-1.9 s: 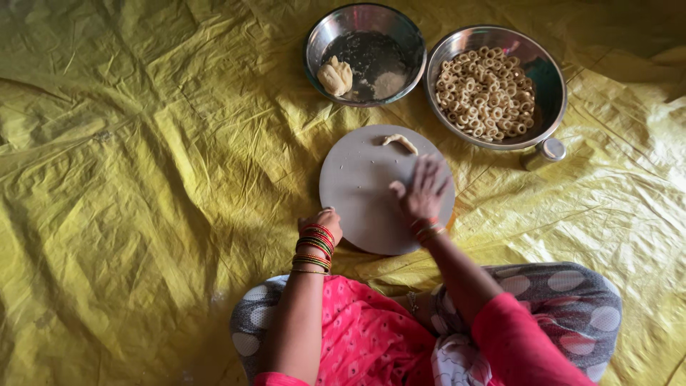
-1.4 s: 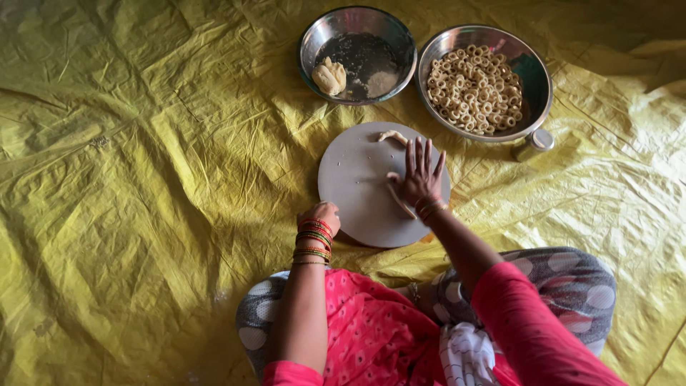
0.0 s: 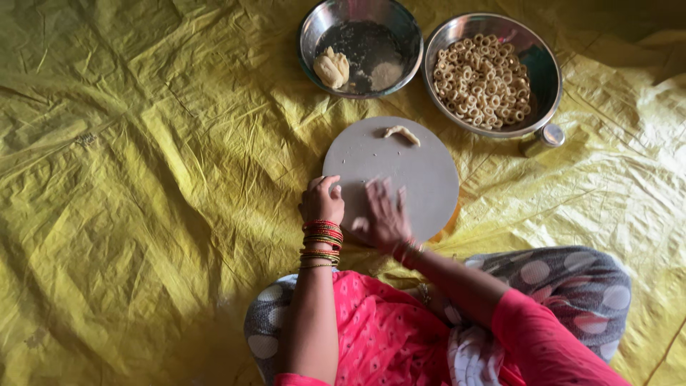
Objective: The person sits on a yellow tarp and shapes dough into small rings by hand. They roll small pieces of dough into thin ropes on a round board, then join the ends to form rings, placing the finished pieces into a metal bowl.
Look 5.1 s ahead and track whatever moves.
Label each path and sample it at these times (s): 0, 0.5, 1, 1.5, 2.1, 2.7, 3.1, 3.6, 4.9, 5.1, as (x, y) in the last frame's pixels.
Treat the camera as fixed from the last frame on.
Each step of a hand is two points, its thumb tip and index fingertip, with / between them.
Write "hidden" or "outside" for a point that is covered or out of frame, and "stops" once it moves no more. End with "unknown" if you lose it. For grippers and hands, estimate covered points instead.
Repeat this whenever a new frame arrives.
thin dough rope: hidden hidden hidden hidden (404, 176) (388, 192) (378, 203) (379, 200) (387, 185) (385, 188)
left hand: (338, 188)/(337, 179) (335, 188)/(335, 177) (340, 188)/(335, 180) (346, 189)/(336, 179) (347, 191)/(336, 181) stops
right hand: (353, 222)/(373, 181) (349, 224)/(368, 182) (379, 170)/(407, 141) (383, 155)/(418, 133) (404, 141)/(444, 118) (407, 163)/(448, 151) (367, 224)/(400, 195) (366, 222)/(403, 196) (420, 184)/(409, 151) (379, 211)/(392, 176)

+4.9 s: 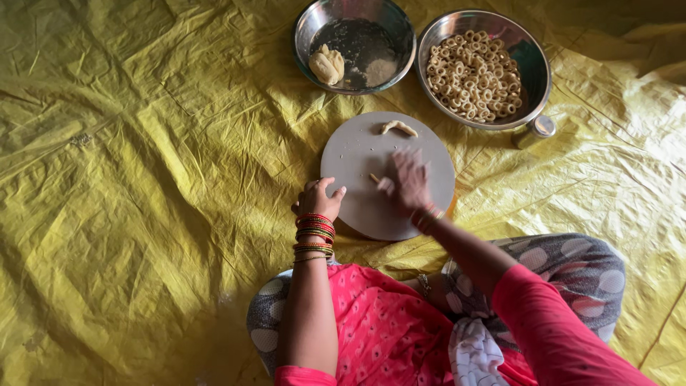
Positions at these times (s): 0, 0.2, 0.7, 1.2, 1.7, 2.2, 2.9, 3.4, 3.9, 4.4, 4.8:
thin dough rope: (377, 180) (375, 183) (370, 191) (408, 174) (391, 202) (396, 191) (402, 176) (401, 186) (384, 193) (408, 217) (414, 213)
left hand: (343, 189)/(331, 180) (342, 188)/(329, 179) (344, 189)/(331, 179) (347, 187)/(333, 176) (330, 175)/(319, 169) (330, 175)/(317, 168) (332, 178)/(317, 171) (335, 180)/(320, 171) (337, 180)/(321, 172) stops
right hand: (409, 178)/(398, 146) (370, 206)/(382, 171) (374, 201)/(388, 165) (374, 183)/(402, 154) (365, 142)/(396, 114) (356, 150)/(385, 121) (392, 123)/(428, 101) (370, 193)/(397, 163) (372, 195)/(397, 164) (350, 191)/(374, 159) (355, 179)/(381, 147)

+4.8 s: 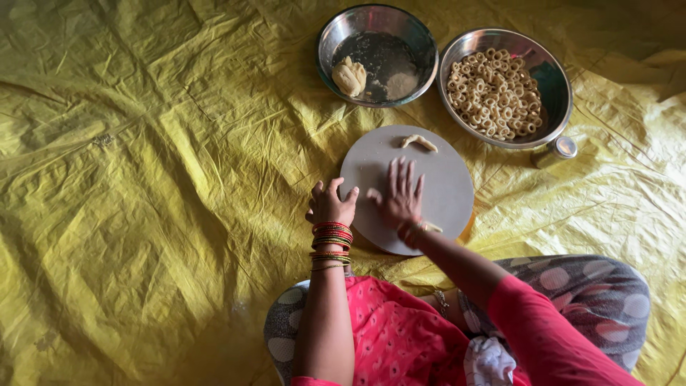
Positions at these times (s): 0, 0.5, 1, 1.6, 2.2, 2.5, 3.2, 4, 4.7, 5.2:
thin dough rope: (429, 225) (415, 186) (421, 186) (420, 188) (435, 181) (426, 185) (425, 199) (423, 192) (419, 188) (423, 210)
right hand: (370, 189)/(397, 157) (412, 158)/(437, 130) (425, 155)/(453, 132) (427, 165)/(453, 141) (458, 147)/(489, 127) (420, 219)/(445, 186) (433, 225)/(446, 197) (434, 172)/(462, 149) (425, 158)/(455, 137) (365, 220)/(387, 185)

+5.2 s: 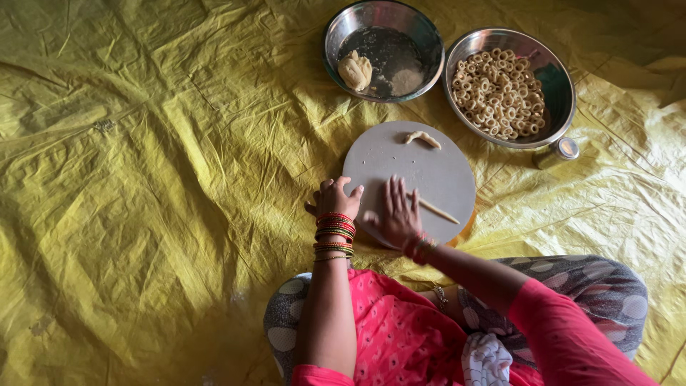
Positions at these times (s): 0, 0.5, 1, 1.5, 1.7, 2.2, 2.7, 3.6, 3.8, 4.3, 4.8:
thin dough rope: (427, 206) (416, 227) (400, 242) (422, 241) (438, 236) (472, 206) (460, 202) (472, 206) (475, 206) (477, 210) (463, 214)
left hand: (361, 189)/(346, 180) (355, 190)/(349, 177) (366, 223)/(367, 216) (371, 221)/(370, 220) (385, 223)/(381, 218) (408, 219)/(406, 206) (399, 197)/(394, 187) (409, 197)/(406, 189) (412, 199)/(412, 186) (405, 202)/(420, 189) (392, 204)/(413, 191)
right hand: (368, 213)/(392, 180) (373, 234)/(389, 198) (401, 246)/(404, 221) (403, 244)/(405, 227) (402, 243)/(400, 226) (429, 202)/(418, 199) (418, 206)/(408, 205) (414, 208)/(404, 208) (414, 208)/(404, 209) (412, 208)/(405, 212) (409, 211)/(399, 215)

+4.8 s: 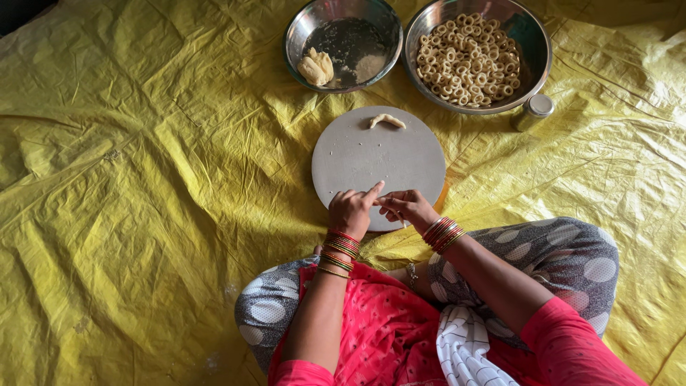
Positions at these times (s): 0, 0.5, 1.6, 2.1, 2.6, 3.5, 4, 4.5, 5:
thin dough rope: (386, 204) (399, 196) (386, 180) (386, 180) (386, 180) (386, 180) (385, 182) (384, 182) (375, 195)
left hand: (363, 197)/(381, 181) (371, 199)/(362, 179) (367, 196)/(372, 183) (369, 199)/(366, 185) (371, 202)/(368, 182) (360, 196)/(353, 191) (362, 197)/(357, 192) (361, 200)/(358, 191) (353, 191)/(362, 194)
right hand: (384, 201)/(379, 205) (393, 183)/(392, 168) (385, 196)/(376, 196) (384, 195)/(376, 195) (382, 197)/(377, 196) (396, 193)/(392, 186) (385, 198)/(395, 187) (389, 194)/(394, 186) (384, 197)/(382, 196)

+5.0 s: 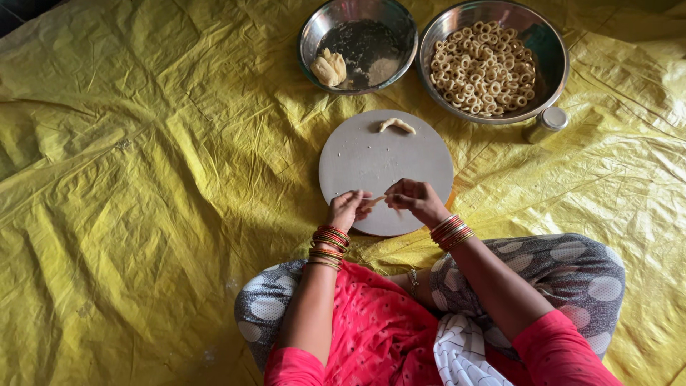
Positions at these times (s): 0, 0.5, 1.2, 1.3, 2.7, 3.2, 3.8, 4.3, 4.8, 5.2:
thin dough rope: (384, 197) (378, 194) (373, 204) (376, 205) (394, 178) stops
left hand: (362, 191)/(370, 194) (369, 197)/(369, 187) (372, 194)/(372, 184) (374, 196)/(375, 186) (376, 201)/(362, 172) (382, 205)/(377, 184) (372, 195)/(374, 181) (372, 191)/(376, 185) (371, 189)/(377, 187) (363, 189)/(366, 188)
right hand: (392, 198)/(390, 197) (388, 200)/(384, 194) (379, 213)/(372, 208) (380, 212)/(374, 209) (395, 197)/(396, 169) (391, 199)/(389, 179) (392, 189)/(386, 183) (390, 197)/(384, 193) (386, 203)/(383, 198) (416, 166)/(412, 157)

